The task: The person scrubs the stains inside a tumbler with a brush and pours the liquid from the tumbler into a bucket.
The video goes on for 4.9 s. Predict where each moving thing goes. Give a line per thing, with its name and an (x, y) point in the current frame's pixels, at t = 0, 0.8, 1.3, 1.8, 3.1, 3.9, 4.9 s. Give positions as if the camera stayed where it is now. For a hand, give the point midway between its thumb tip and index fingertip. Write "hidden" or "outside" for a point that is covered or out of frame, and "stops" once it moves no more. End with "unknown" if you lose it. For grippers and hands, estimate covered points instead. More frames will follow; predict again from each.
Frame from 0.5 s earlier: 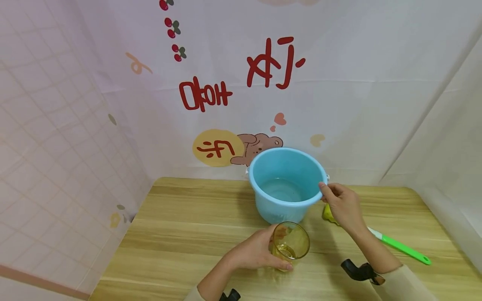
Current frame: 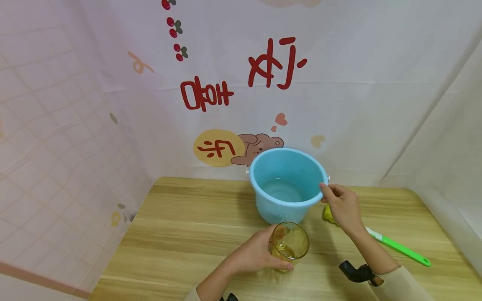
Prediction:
amber glass tumbler: (288, 245) (277, 242) (261, 238) (243, 232) (218, 217) (218, 192) (227, 180)
left hand: (295, 248) (283, 246) (267, 241) (249, 233) (221, 216) (222, 191) (231, 176)

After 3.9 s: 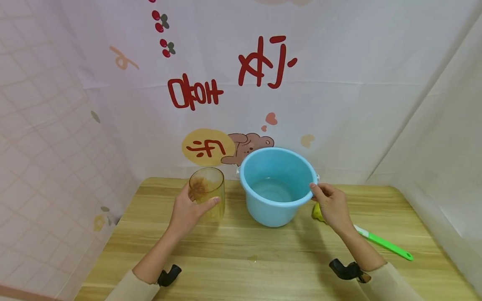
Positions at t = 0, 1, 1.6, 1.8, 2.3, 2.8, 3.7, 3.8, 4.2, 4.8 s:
amber glass tumbler: (208, 193) (217, 181) (225, 172) (227, 170) (232, 166) (235, 166) (238, 167) stops
left hand: (212, 192) (222, 177) (233, 167) (232, 163) (235, 163) (241, 162) (249, 164) (249, 164) (252, 165) (255, 167)

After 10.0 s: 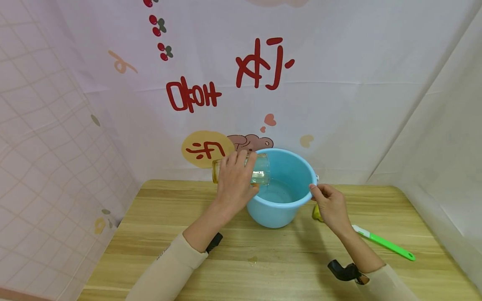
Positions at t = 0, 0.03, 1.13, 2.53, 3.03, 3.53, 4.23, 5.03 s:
amber glass tumbler: (242, 171) (242, 171) (243, 169) (238, 170) (235, 169) (229, 169) (223, 179) (228, 200)
left hand: (257, 171) (257, 171) (257, 171) (253, 166) (243, 165) (232, 165) (227, 179) (234, 199)

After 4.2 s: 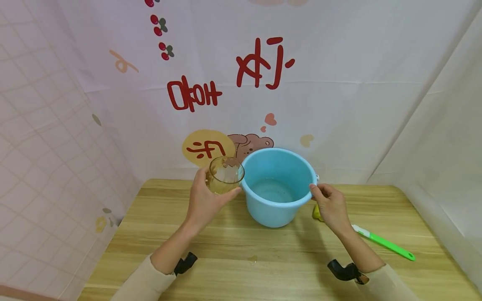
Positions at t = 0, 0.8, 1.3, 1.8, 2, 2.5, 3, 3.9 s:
amber glass tumbler: (224, 178) (229, 199) (237, 209) (246, 217) (250, 221) (263, 231) (271, 237) (277, 244)
left hand: (227, 178) (234, 197) (243, 212) (252, 221) (256, 223) (270, 233) (277, 242) (281, 249)

